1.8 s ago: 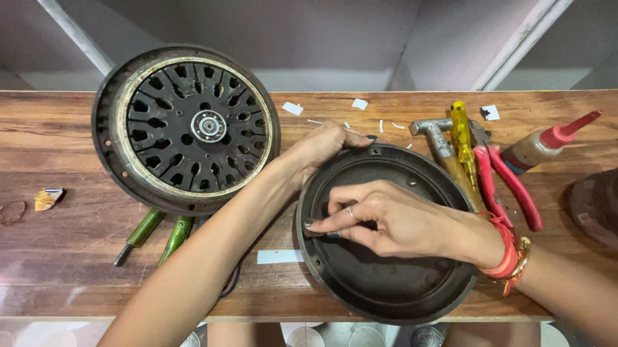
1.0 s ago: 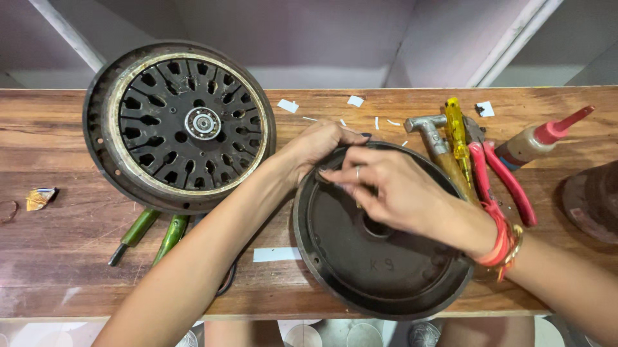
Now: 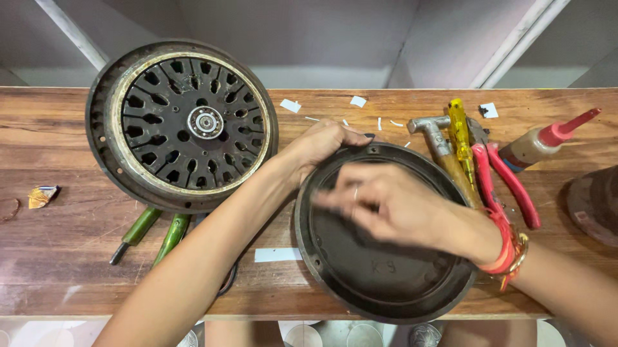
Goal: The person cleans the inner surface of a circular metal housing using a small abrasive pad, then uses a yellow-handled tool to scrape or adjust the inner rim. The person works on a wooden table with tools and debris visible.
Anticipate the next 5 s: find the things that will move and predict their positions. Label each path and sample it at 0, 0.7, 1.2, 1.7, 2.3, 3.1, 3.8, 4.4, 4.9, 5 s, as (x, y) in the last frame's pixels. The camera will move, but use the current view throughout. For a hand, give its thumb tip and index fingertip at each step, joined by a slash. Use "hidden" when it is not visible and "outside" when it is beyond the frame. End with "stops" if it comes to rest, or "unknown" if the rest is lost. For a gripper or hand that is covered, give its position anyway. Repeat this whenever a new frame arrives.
dark abrasive strip: (321, 203) (339, 175) (328, 182) (313, 223) (313, 230) (316, 214) (318, 207) (318, 208) (313, 238) (317, 211)
left hand: (366, 138)/(378, 143) (353, 146)/(381, 127) (364, 144)/(385, 144) (368, 144)/(387, 145) (371, 149)/(392, 148) (372, 144)/(392, 143) (368, 142)/(386, 144) stops
right hand: (350, 212)/(313, 199) (366, 186)/(342, 175) (351, 196)/(324, 180) (345, 234)/(308, 221) (345, 237)/(308, 229) (354, 216)/(310, 208) (356, 208)/(311, 201) (351, 213)/(311, 202) (347, 242)/(309, 240) (349, 215)/(308, 206)

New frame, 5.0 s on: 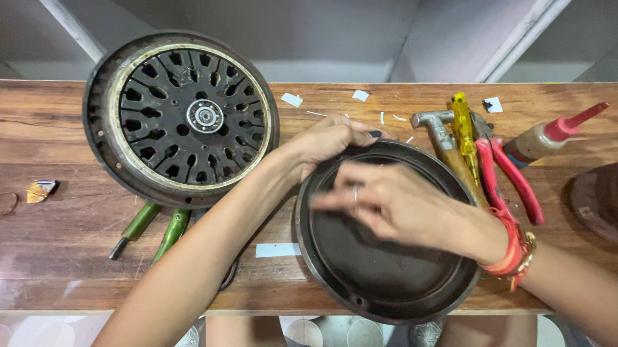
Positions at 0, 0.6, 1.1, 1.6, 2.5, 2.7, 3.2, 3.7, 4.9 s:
dark abrasive strip: (318, 207) (335, 175) (314, 218) (315, 217) (316, 232) (316, 204) (320, 253) (330, 206) (316, 197)
left hand: (372, 138)/(389, 140) (362, 126)/(387, 131) (376, 139)/(382, 154) (376, 140)/(383, 153) (375, 139)/(383, 153) (375, 139)/(384, 153) (374, 139)/(385, 153) (363, 129)/(376, 147) (374, 136)/(367, 151)
right hand: (350, 211)/(309, 202) (375, 191)/(336, 173) (353, 224)/(308, 219) (360, 223)/(308, 222) (363, 233)/(312, 238) (354, 215)/(306, 205) (355, 252)/(312, 263) (370, 207)/(333, 205) (356, 209)/(309, 197)

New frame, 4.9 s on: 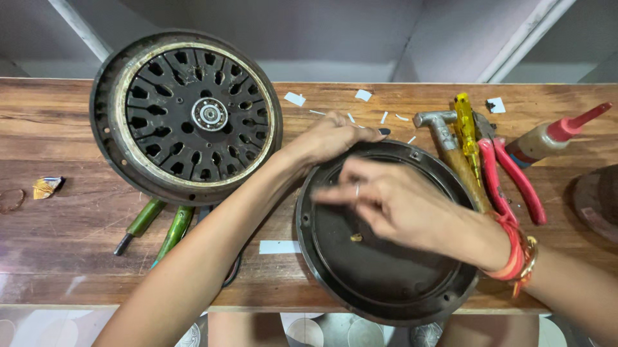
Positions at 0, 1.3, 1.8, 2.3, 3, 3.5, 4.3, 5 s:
dark abrasive strip: (320, 196) (335, 171) (323, 197) (326, 191) (319, 204) (356, 157) (327, 198) (318, 197)
left hand: (377, 136)/(370, 152) (376, 137)/(367, 155) (375, 141)/(367, 155) (376, 141)/(364, 158) (377, 138)/(372, 152) (366, 121)/(369, 130) (372, 141)/(365, 155) (374, 139)/(363, 152)
right hand: (360, 209)/(313, 197) (369, 188)/(336, 170) (365, 213)/(318, 200) (367, 207)/(320, 193) (359, 218)/(312, 210) (381, 179)/(361, 155) (366, 196)/(334, 187) (363, 198)/(323, 187)

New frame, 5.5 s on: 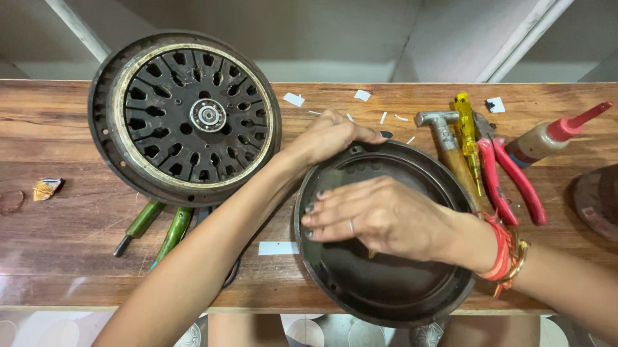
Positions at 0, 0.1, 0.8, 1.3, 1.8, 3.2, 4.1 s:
dark abrasive strip: (323, 191) (323, 185) (311, 208) (310, 233) (305, 232) (322, 184) (321, 187)
right hand: (360, 236)/(315, 235) (360, 226)/(315, 220) (362, 217)/(320, 201) (354, 238)/(314, 232) (344, 242)/(310, 231) (354, 208)/(320, 185) (354, 206)/(318, 185)

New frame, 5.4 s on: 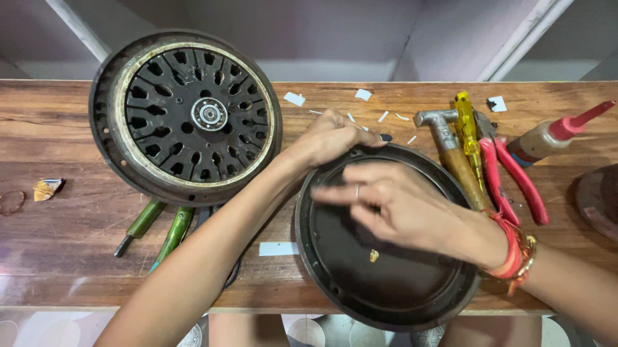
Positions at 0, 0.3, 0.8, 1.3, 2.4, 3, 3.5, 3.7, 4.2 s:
dark abrasive strip: (319, 194) (323, 189) (314, 235) (348, 165) (314, 207) (314, 210) (320, 191) (312, 214) (338, 210)
left hand: (373, 142)/(375, 145) (376, 142)/(375, 144) (375, 141)/(378, 144) (363, 118)/(374, 126) (373, 142)/(378, 148) (370, 143)/(379, 146) (374, 139)/(385, 142) (372, 143)/(381, 144) (371, 142)/(380, 146)
right hand: (355, 212)/(314, 191) (357, 212)/(318, 188) (353, 243)/(308, 234) (381, 179)/(353, 161) (351, 222)/(305, 204) (354, 226)/(308, 208) (352, 204)/(313, 186) (350, 223)/(304, 211) (362, 232)/(326, 226)

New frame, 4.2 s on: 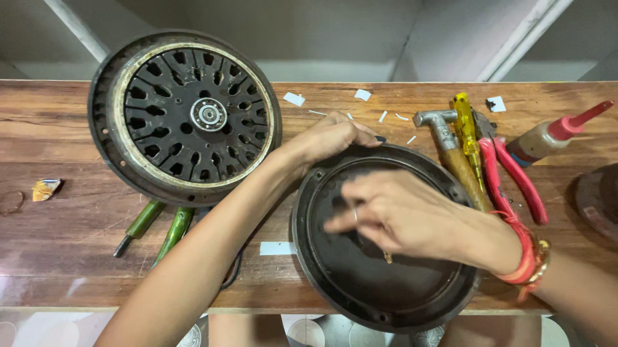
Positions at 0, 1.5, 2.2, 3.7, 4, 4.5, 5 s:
dark round metal housing cover: (385, 237) (384, 240) (383, 240) (369, 219) (376, 221) (380, 224) (380, 226)
dark abrasive strip: (338, 210) (316, 193) (315, 203) (422, 136) (429, 136) stops
yellow-handled screwdriver: (467, 136) (467, 136) (467, 136) (467, 136) (506, 99) outside (605, 22)
left hand: (371, 142)/(380, 146) (375, 142)/(364, 151) (374, 145)/(356, 158) (357, 155)/(350, 136) (362, 167)/(360, 143) (354, 170)/(370, 143) (354, 171)/(369, 146)
right hand: (362, 232)/(327, 226) (350, 217)/(309, 189) (353, 217)/(311, 199) (462, 158)/(468, 150) (490, 134)/(502, 135) (485, 90)/(476, 91) (494, 98)/(475, 102)

